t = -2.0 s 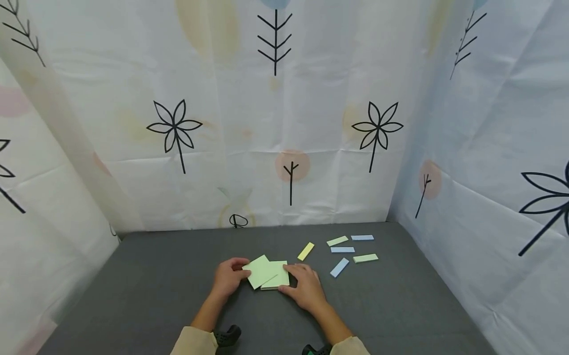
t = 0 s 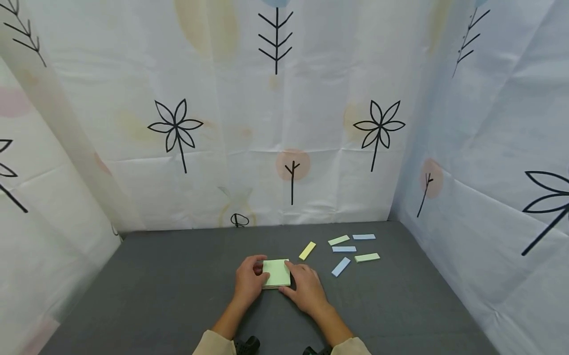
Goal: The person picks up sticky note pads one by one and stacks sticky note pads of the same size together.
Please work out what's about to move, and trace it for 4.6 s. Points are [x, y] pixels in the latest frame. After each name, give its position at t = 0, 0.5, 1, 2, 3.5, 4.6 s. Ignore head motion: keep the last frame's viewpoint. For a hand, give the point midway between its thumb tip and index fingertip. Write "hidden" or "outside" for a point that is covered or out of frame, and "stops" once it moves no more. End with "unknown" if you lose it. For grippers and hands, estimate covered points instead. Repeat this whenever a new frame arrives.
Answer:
right hand: [281, 277] [278, 278] [278, 277] [279, 279] [280, 285] [297, 254]

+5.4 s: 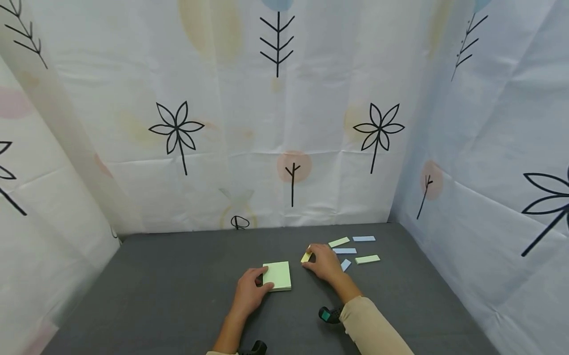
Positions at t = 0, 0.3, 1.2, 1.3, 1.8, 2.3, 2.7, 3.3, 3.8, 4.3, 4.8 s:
narrow yellow sticky note pad: [307, 255] [305, 262] [306, 264] [305, 264] [306, 265] [305, 265] [305, 264] [310, 270] [313, 275] stops
right hand: [304, 260] [303, 267] [303, 275] [303, 275] [304, 274] [305, 266] [302, 264] [307, 270] [309, 276] [309, 277] [313, 274]

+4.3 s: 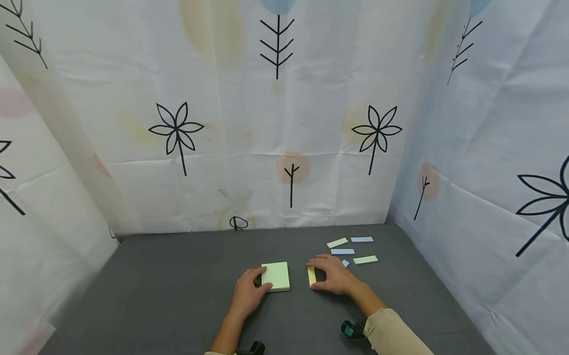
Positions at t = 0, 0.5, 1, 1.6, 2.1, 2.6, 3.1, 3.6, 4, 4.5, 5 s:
left hand: [267, 279] [266, 278] [269, 272] [305, 274] [315, 281] stops
right hand: [307, 277] [312, 274] [322, 271] [332, 275] stops

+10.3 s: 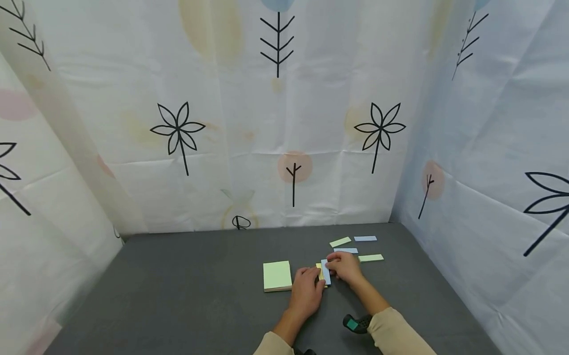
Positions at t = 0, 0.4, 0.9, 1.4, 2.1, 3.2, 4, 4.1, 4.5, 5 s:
right hand: [326, 265] [324, 266] [322, 267] [322, 268] [322, 268] [325, 269] [338, 251] [339, 252] [338, 254] [337, 258]

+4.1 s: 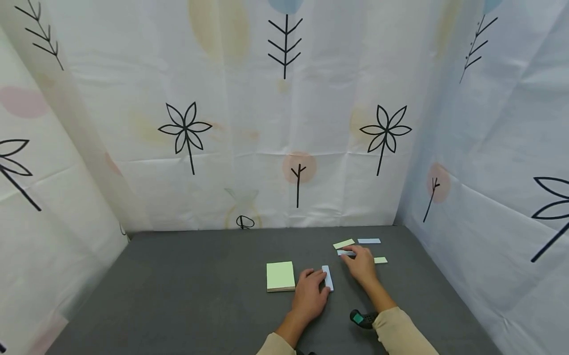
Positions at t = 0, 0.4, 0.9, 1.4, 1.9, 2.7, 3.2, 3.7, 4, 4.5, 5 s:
narrow blue sticky note pad: [346, 252] [345, 253] [343, 257] [342, 265] [344, 272] stops
right hand: [343, 253] [342, 255] [340, 259] [339, 268] [339, 274] [342, 277] [343, 278] [343, 277] [344, 276] [343, 275] [348, 266]

